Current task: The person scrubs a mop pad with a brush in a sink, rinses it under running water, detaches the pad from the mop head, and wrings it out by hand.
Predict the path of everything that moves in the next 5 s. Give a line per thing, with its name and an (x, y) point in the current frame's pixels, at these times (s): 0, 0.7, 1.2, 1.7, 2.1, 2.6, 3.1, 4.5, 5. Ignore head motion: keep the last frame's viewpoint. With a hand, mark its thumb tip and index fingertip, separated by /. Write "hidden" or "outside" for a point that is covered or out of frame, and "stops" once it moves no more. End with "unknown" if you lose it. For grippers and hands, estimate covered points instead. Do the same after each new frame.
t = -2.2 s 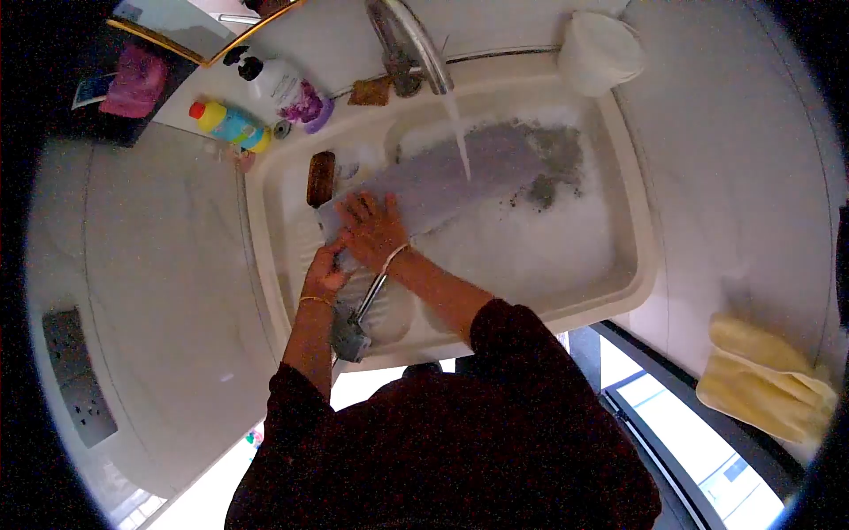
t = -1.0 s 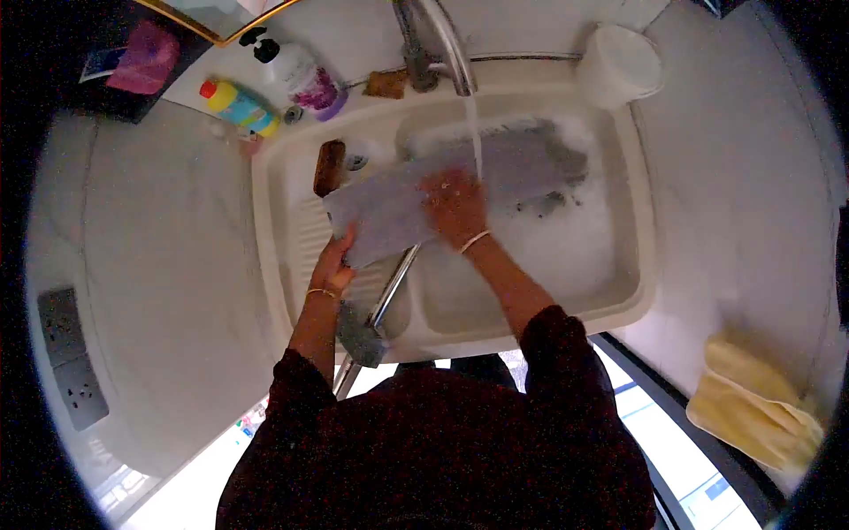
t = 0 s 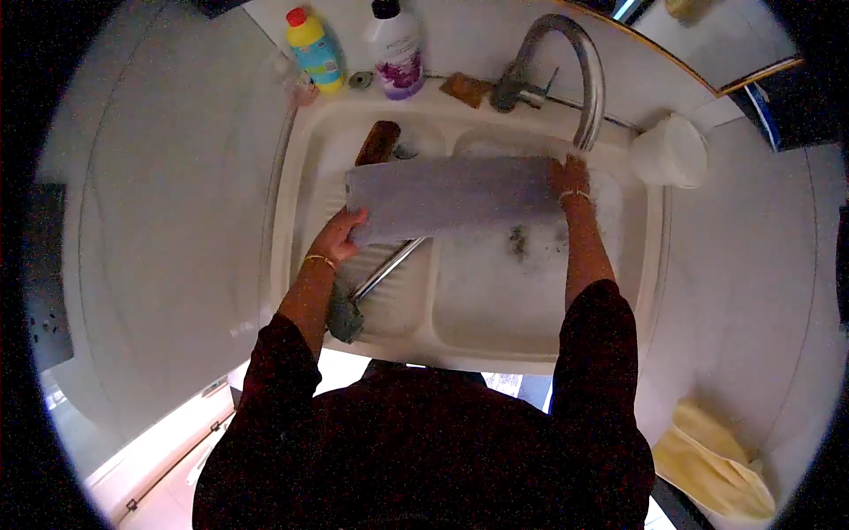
light gray rectangular mop pad: (454, 197) (466, 217) (477, 213) (489, 208) (597, 202) (718, 264) (724, 297) (529, 315) (526, 319)
flat mop with metal handle: (394, 260) (385, 292) (394, 288) (403, 291) (404, 282) (409, 276) (419, 274) stops
left hand: (367, 216)/(363, 204) (365, 214)/(384, 215) (371, 227)/(376, 222) (397, 235)/(387, 218) (391, 229)/(387, 222) (393, 221)/(385, 213) (398, 225)/(386, 215) (498, 325)/(517, 304) (456, 319)/(473, 298)
right hand: (557, 160)/(568, 154) (389, 262)/(381, 229) (457, 192)/(447, 185) (490, 200)/(478, 197) (666, 232)/(654, 215) (783, 316)/(776, 285) (808, 354)/(805, 320) (599, 291)/(577, 272) (588, 342)/(589, 317)

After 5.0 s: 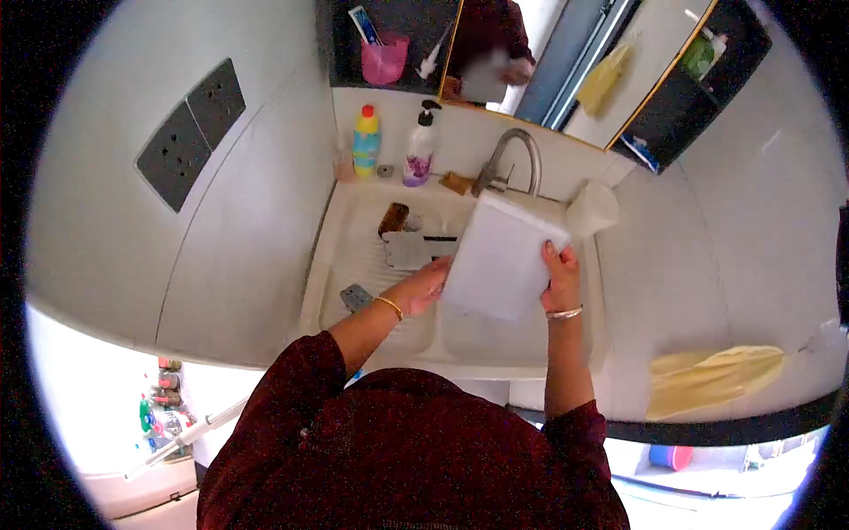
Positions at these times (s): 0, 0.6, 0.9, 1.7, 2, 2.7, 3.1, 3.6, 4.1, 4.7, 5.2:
light gray rectangular mop pad: (504, 256) (498, 269) (525, 290) (536, 285) (533, 287) (538, 277) (537, 275) (558, 278) (553, 291) (560, 279) (563, 291)
left hand: (459, 266)/(465, 270) (469, 266)/(473, 249) (496, 299)/(508, 268) (534, 263)/(516, 257) (533, 257)/(519, 259) (534, 239)/(537, 251) (546, 255)/(521, 248) (563, 243)/(556, 254) (555, 254)/(550, 259) (538, 251)/(522, 236) (564, 315)/(566, 281)
right hand: (545, 245)/(542, 239) (534, 283)/(533, 277) (553, 282)/(555, 275) (565, 269)/(568, 265) (562, 263)/(551, 268) (560, 247)/(546, 243) (564, 253)/(545, 257) (581, 250)/(571, 249) (580, 264)/(564, 246) (586, 248)/(577, 248) (574, 257)/(563, 259)

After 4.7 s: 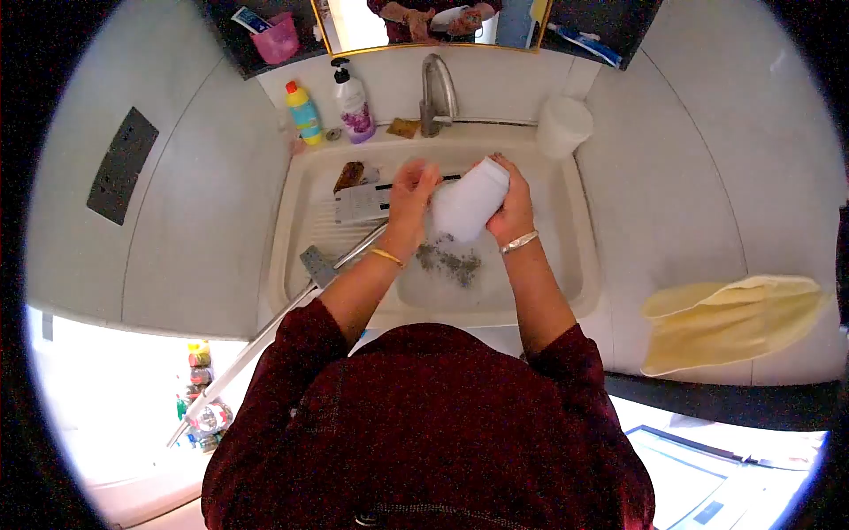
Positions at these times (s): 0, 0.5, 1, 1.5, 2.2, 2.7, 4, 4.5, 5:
light gray rectangular mop pad: (470, 200) (461, 211) (482, 207) (485, 203) (450, 218) (450, 221) (419, 236) (432, 202) (447, 206)
left hand: (439, 172)/(433, 162) (459, 242)/(479, 201) (489, 243)/(496, 211) (490, 234)/(492, 212) (430, 166)/(479, 181) (438, 174)/(466, 187) (429, 203)/(450, 203) (397, 169)/(397, 185) (435, 157)/(423, 170)
right hand: (496, 156)/(486, 158) (460, 167)/(451, 172) (486, 150)/(474, 169) (493, 146)/(484, 162) (449, 174)/(446, 187) (455, 173)/(447, 191) (410, 197)/(411, 193) (473, 182)/(455, 185) (466, 174)/(465, 169)

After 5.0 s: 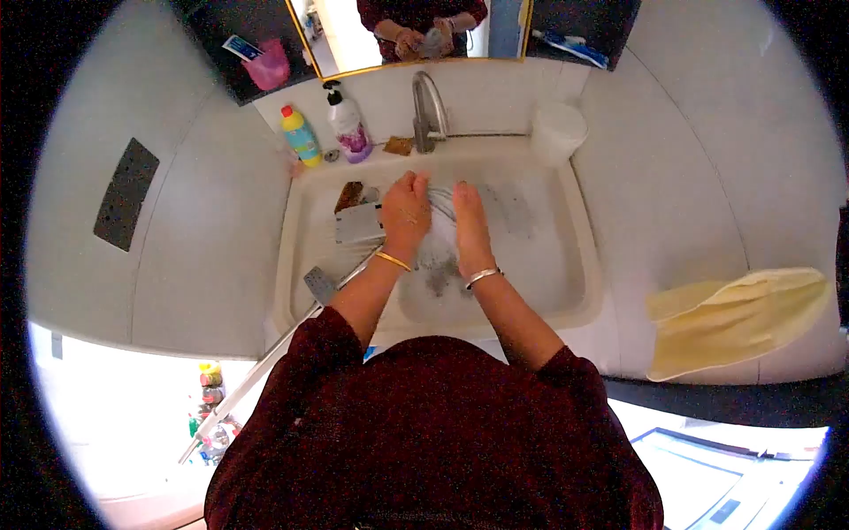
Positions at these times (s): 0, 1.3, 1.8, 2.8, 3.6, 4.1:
light gray rectangular mop pad: (440, 223) (453, 272) (459, 255) (429, 205) (468, 231) (456, 228)
left hand: (426, 175)/(416, 188) (485, 250)/(473, 231) (486, 199)/(474, 198) (409, 219)/(400, 200) (453, 260)/(431, 219) (422, 244)/(432, 228)
right hand: (456, 191)/(457, 185) (442, 203)/(427, 199) (430, 201)/(421, 204) (452, 188)/(456, 175) (484, 220)/(496, 207) (485, 216)/(485, 206)

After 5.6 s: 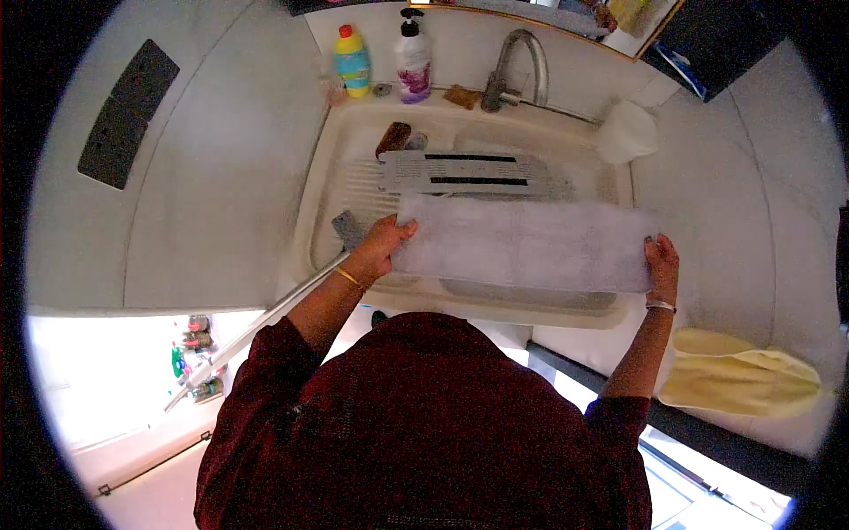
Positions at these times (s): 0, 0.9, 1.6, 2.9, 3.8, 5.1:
light gray rectangular mop pad: (524, 245) (467, 163) stops
flat mop with metal handle: (378, 228) (378, 228) (378, 228) (378, 228) (400, 191) (405, 203)
left hand: (418, 224)/(420, 221) (387, 149)/(378, 155) (394, 146)/(391, 152) (383, 159)/(379, 164) (371, 172)/(379, 161) (375, 159)/(384, 164)
right hand: (649, 242)/(654, 235) (552, 154)/(558, 153) (559, 161)/(556, 153) (549, 159)/(551, 163) (551, 163)/(552, 168) (561, 163)/(563, 169)

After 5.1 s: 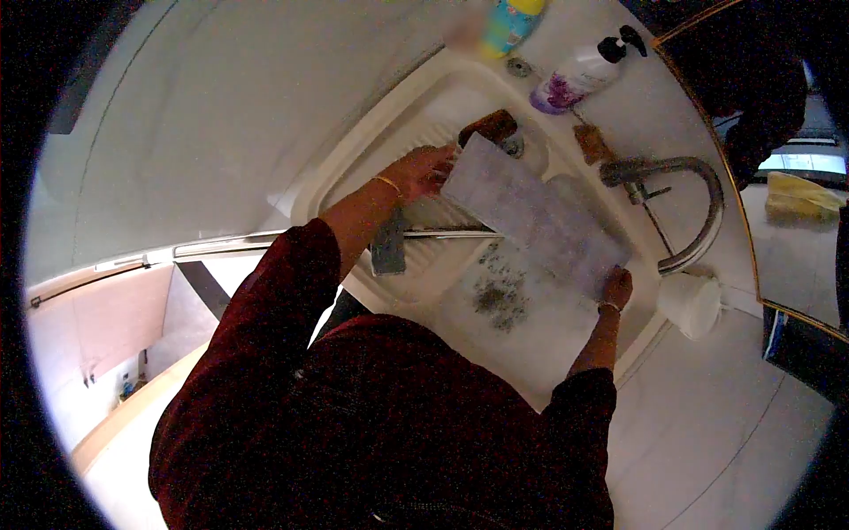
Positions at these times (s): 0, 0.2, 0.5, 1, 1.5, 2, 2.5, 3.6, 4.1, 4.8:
left hand: (454, 154)/(460, 161) (467, 145)/(470, 148) (466, 150)/(466, 142) (482, 151)/(479, 159) (490, 180)/(489, 169) (485, 170)/(488, 158) (480, 139)/(486, 147) (475, 154)/(483, 144) (473, 150)/(479, 142) (475, 145)/(470, 147)

